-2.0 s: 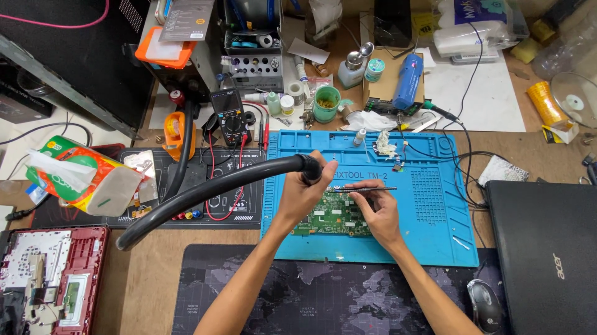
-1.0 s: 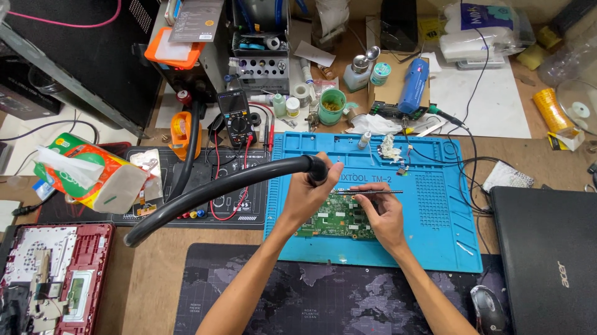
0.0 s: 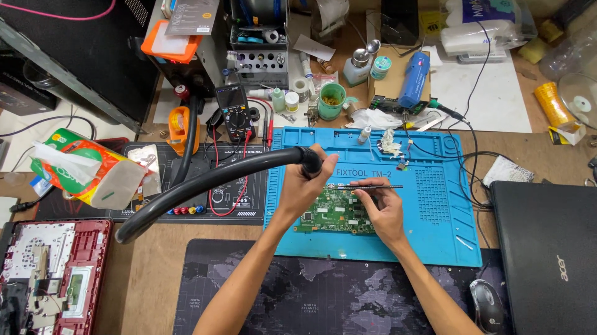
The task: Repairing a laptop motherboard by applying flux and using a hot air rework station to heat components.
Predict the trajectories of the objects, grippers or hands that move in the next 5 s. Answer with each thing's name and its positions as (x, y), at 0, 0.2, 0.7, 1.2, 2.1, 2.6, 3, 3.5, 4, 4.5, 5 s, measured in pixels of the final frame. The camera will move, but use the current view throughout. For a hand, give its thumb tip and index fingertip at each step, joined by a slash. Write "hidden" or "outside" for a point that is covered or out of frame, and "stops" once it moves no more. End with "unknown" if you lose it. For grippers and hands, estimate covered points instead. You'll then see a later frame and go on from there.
thin metal tweezers: (370, 187) (369, 188) (354, 187) (346, 183) (344, 184) (349, 184) stops
left hand: (337, 158)/(328, 175) (338, 159)/(330, 175) (331, 154)/(323, 172) (333, 154)/(325, 171) (328, 150)/(322, 168) (333, 155)/(325, 173) (334, 156)/(327, 174) (331, 154)/(323, 173) (333, 156)/(325, 174) (326, 151)/(319, 170) (328, 151)/(322, 170)
right hand: (357, 191)/(357, 185) (356, 191)/(357, 185) (340, 194)/(343, 186) (332, 191)/(335, 183) (331, 191)/(334, 184) (334, 191)/(336, 184) (333, 196)/(334, 190) stops

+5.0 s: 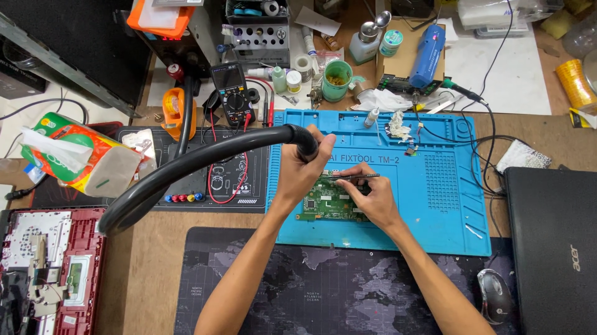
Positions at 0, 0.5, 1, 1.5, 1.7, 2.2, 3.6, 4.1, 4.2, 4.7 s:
thin metal tweezers: (353, 176) (352, 172) (352, 173) (352, 174) (351, 173) (368, 157) (358, 170) (354, 174) stops
right hand: (337, 184)/(340, 177) (337, 179)/(340, 173) (336, 181)/(339, 174) (336, 181)/(339, 174) (336, 181)/(337, 174) (349, 163)/(352, 155) (340, 178)/(344, 171) (336, 182)/(338, 175) (336, 181)/(338, 174) (333, 179)/(335, 172)

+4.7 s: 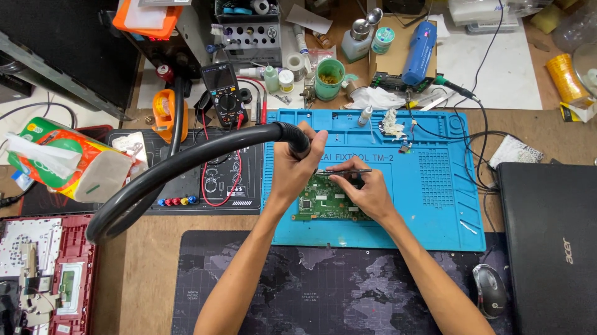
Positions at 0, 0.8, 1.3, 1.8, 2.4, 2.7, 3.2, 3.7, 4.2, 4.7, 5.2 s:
thin metal tweezers: (345, 172) (355, 128) (360, 132) (350, 172) (349, 175) (349, 175) (348, 173) (363, 136) (360, 136) (361, 136) (360, 160)
right hand: (328, 179)/(329, 171) (340, 135)/(345, 128) (344, 138)/(348, 131) (331, 180)/(335, 172) (331, 182)/(332, 174) (329, 182)/(332, 175) (329, 180)/(333, 174) (349, 142)/(353, 135) (345, 140)/(350, 135) (345, 140)/(350, 134) (344, 165)/(347, 159)

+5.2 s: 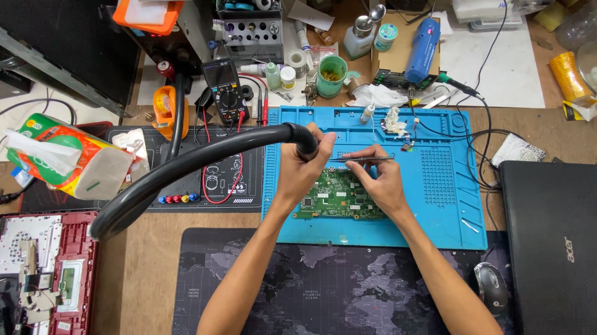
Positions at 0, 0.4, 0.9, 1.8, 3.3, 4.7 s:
thin metal tweezers: (363, 158) (353, 173) (350, 173) (359, 161) (359, 166) (367, 143)
right hand: (347, 163)/(350, 157) (333, 181)/(336, 173) (334, 181)/(335, 174) (343, 167)/(346, 161) (344, 170)/(347, 164) (349, 150)/(353, 144)

